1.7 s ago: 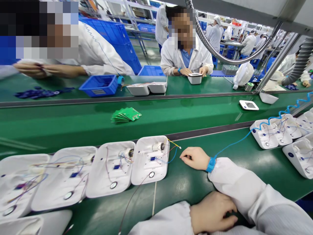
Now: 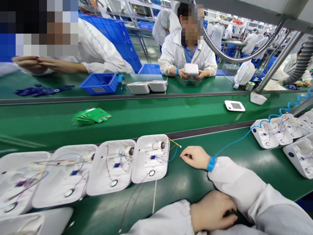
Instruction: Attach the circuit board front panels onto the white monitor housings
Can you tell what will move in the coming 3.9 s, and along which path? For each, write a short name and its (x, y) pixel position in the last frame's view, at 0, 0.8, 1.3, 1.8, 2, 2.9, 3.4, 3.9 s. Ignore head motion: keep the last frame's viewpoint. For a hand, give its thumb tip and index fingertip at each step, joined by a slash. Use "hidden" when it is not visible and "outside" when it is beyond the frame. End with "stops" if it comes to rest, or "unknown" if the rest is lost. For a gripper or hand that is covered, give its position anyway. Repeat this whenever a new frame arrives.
white front panel with display and circuit board: (235, 106) (235, 106) (235, 106) (235, 106) (235, 106) (201, 108) (214, 107) (192, 160)
left hand: (236, 222)/(236, 216) (236, 223)/(237, 217) (236, 222)/(236, 216) (236, 222)/(236, 217) (236, 223)/(236, 216) (227, 180)/(226, 182) (212, 162)/(212, 163) (194, 156)/(206, 152)
right hand: (183, 157)/(180, 158) (183, 157)/(180, 159) (183, 158)/(180, 159) (182, 157)/(180, 159) (182, 157)/(180, 159) (205, 116)/(208, 108) (222, 113)/(218, 116) (212, 154)/(219, 164)

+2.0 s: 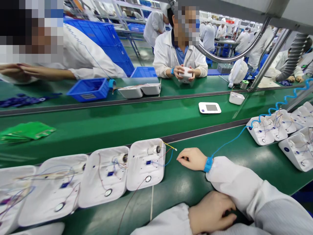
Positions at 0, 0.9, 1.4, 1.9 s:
white front panel with display and circuit board: (209, 108) (197, 109) (210, 107) (189, 162)
left hand: (235, 221)/(236, 215) (224, 180)/(224, 182) (209, 163)/(209, 164) (189, 159)/(202, 153)
right hand: (179, 160)/(177, 162) (201, 117)/(204, 108) (217, 113)/(214, 116) (209, 154)/(216, 164)

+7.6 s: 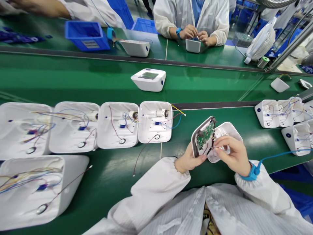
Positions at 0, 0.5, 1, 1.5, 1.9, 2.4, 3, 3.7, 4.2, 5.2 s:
white front panel with display and circuit board: hidden (203, 135) (203, 136) (203, 136) (208, 141) (215, 162) (210, 132) (200, 133) (204, 130) (205, 131)
right hand: (216, 148)/(216, 151) (204, 147)/(204, 149) (205, 146)/(204, 151) (205, 143)/(207, 140) (207, 144)/(210, 128) (222, 132)/(218, 124) (223, 121)/(219, 118) (209, 132)/(209, 135) (208, 132)/(207, 135) (208, 131)/(210, 136)

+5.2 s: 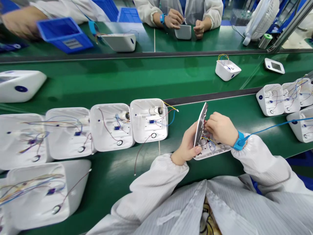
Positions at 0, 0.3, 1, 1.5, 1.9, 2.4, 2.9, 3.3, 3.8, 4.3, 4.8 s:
white front panel with display and circuit board: (201, 125) (201, 127) (204, 130) (213, 135) (218, 141) (219, 138) (210, 137) (207, 137) (213, 137) (218, 136) (218, 128)
white monitor housing with wires: (211, 144) (211, 144) (211, 144) (211, 144) (228, 152) (226, 148) (216, 146) (213, 143) (215, 147) (217, 145) (215, 141)
right hand: (206, 125)/(208, 130) (205, 127)/(207, 129) (210, 139)/(206, 139) (211, 133)/(210, 131) (222, 128)/(217, 128) (233, 132)/(225, 133) (217, 141)/(217, 124) (217, 142)/(216, 125) (224, 140)/(218, 122) (225, 117)/(222, 119) (231, 123)/(232, 121)

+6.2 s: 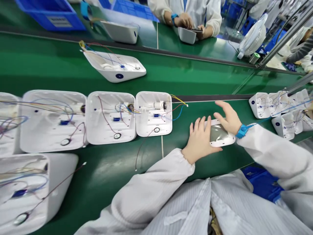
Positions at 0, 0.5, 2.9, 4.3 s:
white front panel with display and circuit board: (219, 134) (228, 139) (261, 54) (261, 54)
white monitor housing with wires: (221, 140) (231, 133) (244, 65) (244, 65)
left hand: (221, 148)/(212, 118) (213, 139)/(205, 117) unknown
right hand: (215, 116)/(214, 104) (231, 146)/(240, 127) (207, 104)/(205, 103) (204, 104)/(201, 104)

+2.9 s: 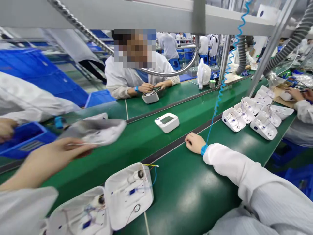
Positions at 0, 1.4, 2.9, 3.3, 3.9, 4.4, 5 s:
right hand: (187, 143)/(184, 143) (182, 146)/(181, 147) (185, 187)/(178, 182) (177, 159)/(177, 159) (180, 156)/(177, 153) (180, 158)/(177, 156) (179, 161)/(177, 159)

